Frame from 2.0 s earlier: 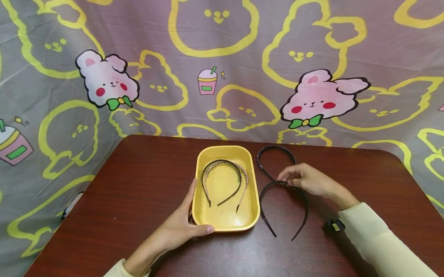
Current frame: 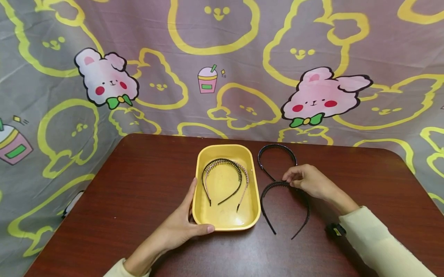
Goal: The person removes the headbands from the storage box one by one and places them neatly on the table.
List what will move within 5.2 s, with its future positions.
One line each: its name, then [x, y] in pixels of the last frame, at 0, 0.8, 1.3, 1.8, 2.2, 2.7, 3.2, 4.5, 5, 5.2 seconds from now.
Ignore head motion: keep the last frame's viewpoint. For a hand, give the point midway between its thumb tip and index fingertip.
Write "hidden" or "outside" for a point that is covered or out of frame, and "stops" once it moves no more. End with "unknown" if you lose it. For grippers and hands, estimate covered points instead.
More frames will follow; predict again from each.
right hand: [287, 183] [290, 177] [288, 174] [283, 170] [277, 167] [267, 162] [256, 160] [229, 159] [225, 160] [224, 160]

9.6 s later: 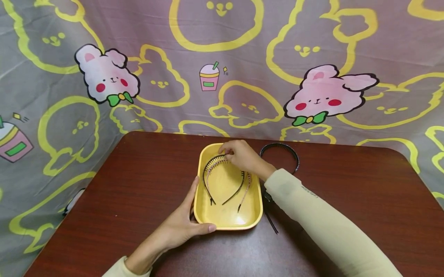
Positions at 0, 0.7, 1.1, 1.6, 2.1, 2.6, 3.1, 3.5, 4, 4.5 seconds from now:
black comb-toothed headband: [224, 176] [225, 175] [225, 174] [230, 170] [240, 166] [254, 162] [272, 161] [287, 161] [302, 163] [310, 164]
right hand: [222, 155] [224, 153] [225, 150] [229, 146] [238, 141] [252, 137] [269, 135] [285, 136] [300, 139] [307, 141]

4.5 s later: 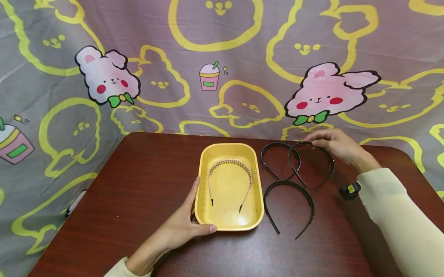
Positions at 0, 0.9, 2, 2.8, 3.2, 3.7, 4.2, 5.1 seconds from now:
black comb-toothed headband: [312, 163] [322, 165] [326, 167] stops
right hand: [309, 141] [319, 144] [322, 145] [322, 145] [323, 146] [324, 147] [322, 146] [322, 140]

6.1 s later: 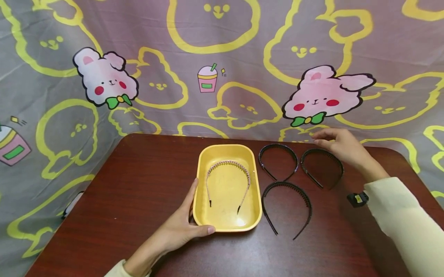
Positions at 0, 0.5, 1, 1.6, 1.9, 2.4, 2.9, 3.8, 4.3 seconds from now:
right hand: [313, 139] [307, 141] [301, 142] [290, 145] [283, 146] [273, 148] [259, 151] [239, 155] [232, 158]

